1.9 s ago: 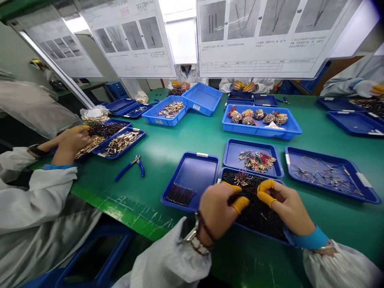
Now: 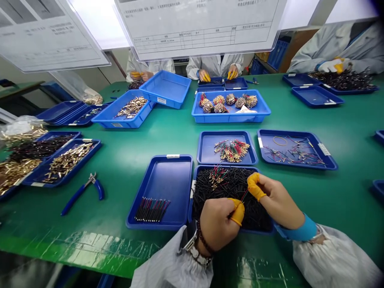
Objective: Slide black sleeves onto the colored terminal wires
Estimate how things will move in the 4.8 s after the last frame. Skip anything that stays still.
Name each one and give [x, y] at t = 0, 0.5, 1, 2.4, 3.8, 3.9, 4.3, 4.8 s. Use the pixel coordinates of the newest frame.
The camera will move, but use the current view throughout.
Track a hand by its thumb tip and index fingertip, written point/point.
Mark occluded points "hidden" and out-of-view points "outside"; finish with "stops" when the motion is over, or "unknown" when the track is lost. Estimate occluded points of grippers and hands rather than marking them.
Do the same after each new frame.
colored terminal wire bunch: [244, 197] [242, 196] [233, 202] [243, 206] [245, 197] [245, 198] [245, 200] [244, 202]
black sleeve: hidden hidden hidden [257, 178] [251, 189] [251, 190] [255, 186] [253, 187]
left hand: [239, 209]/[230, 222] [238, 204]/[237, 220] [232, 199]/[232, 214] [239, 205]/[238, 220] [241, 209]/[236, 227] stops
right hand: [254, 186]/[254, 188] [246, 189]/[247, 191] [251, 198]/[250, 194] [257, 180]/[256, 178] [255, 190]/[253, 185] [254, 191]/[251, 187] stops

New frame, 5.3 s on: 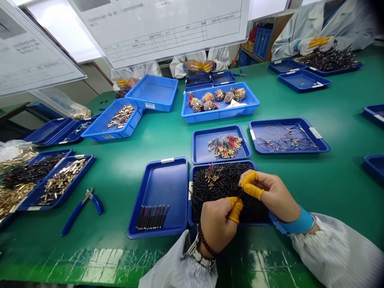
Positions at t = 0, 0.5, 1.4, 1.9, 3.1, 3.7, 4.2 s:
colored terminal wire bunch: [239, 195] [239, 197] [238, 200] [238, 201] [235, 202] [157, 219] hidden
black sleeve: [242, 190] [241, 193] [241, 193] [240, 199] [237, 200] [155, 227] hidden
left hand: [237, 206]/[236, 220] [235, 206]/[236, 220] [243, 207]/[237, 210] [245, 211]/[237, 218] [235, 206]/[232, 222] [158, 231]/[156, 243] [164, 217]/[162, 201]
right hand: [245, 186]/[244, 186] [239, 197]/[244, 195] [242, 196]/[236, 187] [241, 198]/[237, 196] [237, 197]/[231, 199] [250, 210]/[252, 211] unknown

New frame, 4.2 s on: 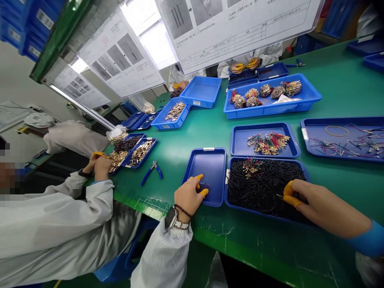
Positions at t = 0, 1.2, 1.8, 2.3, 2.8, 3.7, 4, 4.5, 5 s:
colored terminal wire bunch: hidden [281, 179] [281, 183] [285, 188] [285, 185] [286, 186] [286, 184] [287, 182] [283, 174]
left hand: [204, 190]/[202, 177] [281, 185]/[282, 196] [280, 190]/[276, 210] [279, 197]/[268, 206] [278, 193]/[269, 206] [280, 193]/[272, 206] [270, 183]/[276, 179] [272, 184]/[278, 182] [269, 181]/[273, 179]

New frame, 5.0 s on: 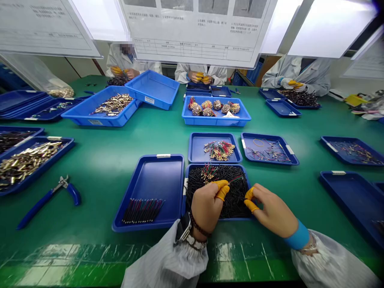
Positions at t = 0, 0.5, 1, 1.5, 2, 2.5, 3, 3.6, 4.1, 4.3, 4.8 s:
black sleeve: hidden [242, 172] [249, 168] [250, 168] [252, 169] [250, 169] [249, 169] [244, 172] [243, 172] [240, 174] [234, 180]
black sleeve: hidden [244, 169] [251, 164] [251, 164] [253, 166] [252, 166] hidden hidden hidden hidden hidden
left hand: [226, 188]/[228, 185] [226, 190]/[229, 189] [228, 191]/[230, 190] [228, 190]/[230, 189] [231, 191]/[233, 192] [231, 191]/[233, 193] [233, 192]/[235, 194] [232, 193]/[234, 199] [232, 194]/[233, 199] [232, 194]/[234, 200] [227, 190]/[229, 189]
right hand: [250, 201]/[250, 204] [243, 175]/[240, 174] [251, 170]/[250, 169] [250, 170]/[250, 169] [251, 171]/[249, 169] [251, 170]/[248, 169] [248, 171]/[247, 170] [244, 174]/[240, 171] [243, 174]/[239, 172] [242, 173]/[238, 173] [238, 177]/[234, 176]

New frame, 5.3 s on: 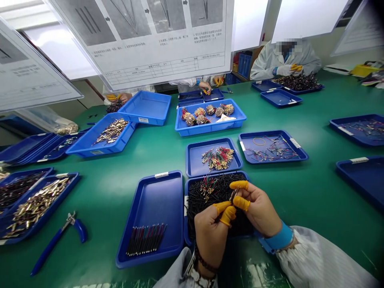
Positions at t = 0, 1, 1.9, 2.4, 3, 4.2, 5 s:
colored terminal wire bunch: [232, 198] [234, 204] [231, 204] [234, 207] [187, 234] hidden hidden
black sleeve: [234, 194] [236, 199] [232, 201] [235, 204] hidden hidden hidden
left hand: [231, 208]/[234, 207] [235, 212]/[236, 211] [229, 212]/[230, 229] [229, 215]/[230, 229] [189, 239]/[191, 248] [175, 216]/[176, 207] [217, 197]/[220, 197]
right hand: [234, 198]/[232, 185] [238, 197]/[234, 199] [236, 200]/[226, 199] [234, 201]/[230, 203] [244, 196]/[238, 187] unknown

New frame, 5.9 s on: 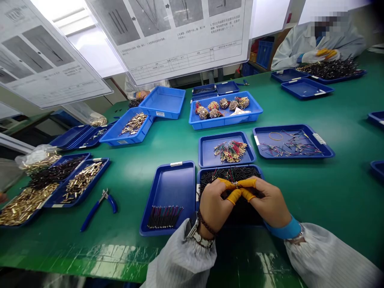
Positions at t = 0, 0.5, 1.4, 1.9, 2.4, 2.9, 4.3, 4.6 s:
colored terminal wire bunch: [236, 185] [239, 182] [247, 193] [247, 185] [244, 188] [248, 190] [225, 179] [227, 180]
left hand: [238, 192]/[237, 190] [237, 192]/[239, 194] [246, 200]/[249, 202] [243, 195]/[246, 205] [240, 198]/[245, 208] [245, 201]/[249, 210] [225, 190]/[228, 194] [227, 191]/[229, 194]
right hand: [246, 191]/[238, 186] [249, 187]/[244, 186] [252, 181]/[252, 180] [253, 182]/[253, 183] [268, 170]/[269, 175] [263, 177]/[264, 179] [257, 206]/[252, 207] [257, 205]/[254, 207]

